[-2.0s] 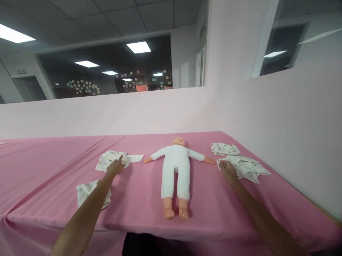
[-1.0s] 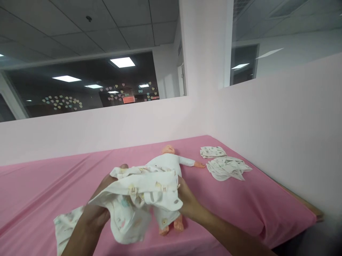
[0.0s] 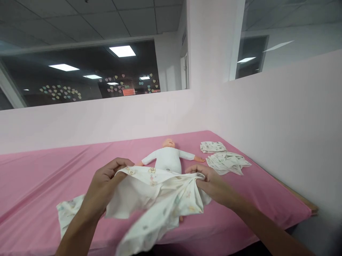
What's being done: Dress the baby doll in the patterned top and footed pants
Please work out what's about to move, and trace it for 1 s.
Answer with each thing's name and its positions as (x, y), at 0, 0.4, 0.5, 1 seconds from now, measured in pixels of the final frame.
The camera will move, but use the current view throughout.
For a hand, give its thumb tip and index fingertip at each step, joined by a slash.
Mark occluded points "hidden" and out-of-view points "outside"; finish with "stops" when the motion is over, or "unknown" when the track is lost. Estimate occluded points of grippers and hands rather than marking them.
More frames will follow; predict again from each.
white patterned baby top: (158, 199) (158, 209) (157, 208) (169, 220)
left hand: (131, 166)/(129, 165) (114, 165)/(119, 161) (121, 168)/(125, 161) (162, 189)/(168, 188)
right hand: (193, 181)/(186, 174) (186, 199)/(184, 199) (181, 197)/(183, 198) (175, 194)/(179, 196)

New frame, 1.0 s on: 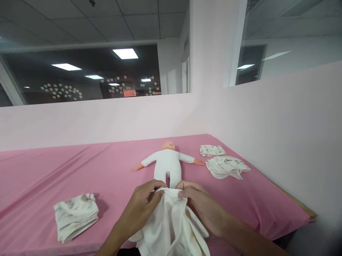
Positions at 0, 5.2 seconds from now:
white patterned baby top: (170, 222) (159, 187)
left hand: (163, 190)/(169, 190) (158, 165)/(158, 162)

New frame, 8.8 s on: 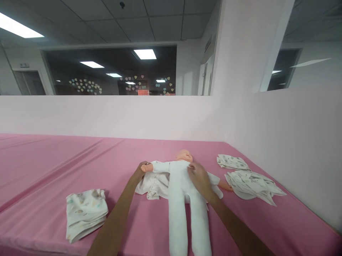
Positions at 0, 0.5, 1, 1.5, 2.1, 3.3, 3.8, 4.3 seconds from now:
white patterned baby top: (158, 183) (153, 181) (154, 172) (159, 175) (168, 175) (198, 193) (199, 194) (203, 195)
baby doll with white body: (185, 186) (185, 186) (182, 186) (187, 189) (189, 190) hidden (174, 189) (174, 189)
left hand: (152, 164)/(149, 166) (145, 156)/(142, 154) (168, 183)/(174, 179) (171, 186)/(170, 179) (209, 172)/(211, 168) unknown
right hand: (189, 167)/(187, 167) (160, 169)/(161, 164) (169, 159)/(167, 160) (174, 162)/(171, 163) (209, 210)/(210, 212) (217, 178)/(216, 177) (211, 176)/(211, 179) (221, 178)/(219, 178)

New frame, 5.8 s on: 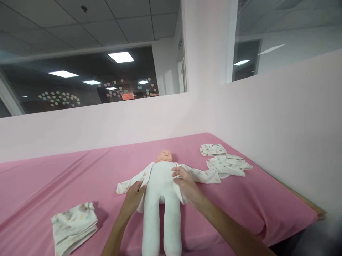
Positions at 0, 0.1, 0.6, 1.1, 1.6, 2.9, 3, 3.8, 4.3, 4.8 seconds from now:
white patterned baby top: (174, 174) (176, 172) (167, 185) (167, 178) (167, 182) (164, 181) (164, 181) (163, 174) stops
left hand: (146, 182)/(147, 184) (147, 181)/(148, 185) (154, 171)/(152, 173) (158, 161)/(160, 164) (158, 162)/(161, 163) (159, 161)/(160, 165) (159, 162)/(160, 164) (159, 172)/(162, 173) (158, 171)/(161, 170) (157, 174)/(160, 174)

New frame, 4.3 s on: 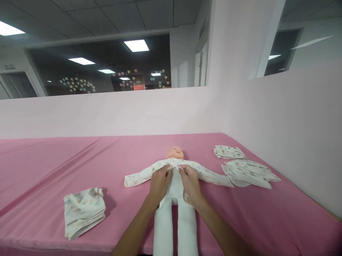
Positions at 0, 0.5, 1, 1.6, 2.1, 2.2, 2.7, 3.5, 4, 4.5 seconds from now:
left hand: (170, 168)/(173, 168) (168, 171)/(171, 172) (169, 174)/(171, 175) (171, 169)/(172, 175) (172, 170)/(173, 174) (172, 175)/(172, 174) (167, 186)/(169, 190) (172, 188)/(174, 193) stops
right hand: (180, 167)/(176, 166) (178, 168)/(173, 166) (173, 174)/(168, 169) (173, 178)/(169, 170) (172, 181)/(170, 172) (176, 184)/(171, 178) (185, 197)/(182, 196) (178, 192)/(173, 190) (178, 196)/(172, 198) (178, 197)/(173, 200)

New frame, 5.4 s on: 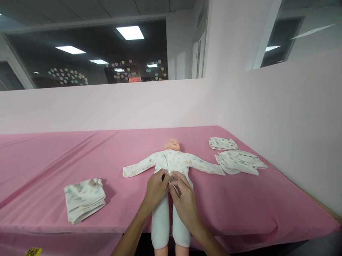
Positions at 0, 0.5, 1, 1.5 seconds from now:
right hand: (174, 184)/(169, 189) (171, 185)/(166, 190) (172, 184)/(167, 175) (172, 183)/(167, 174)

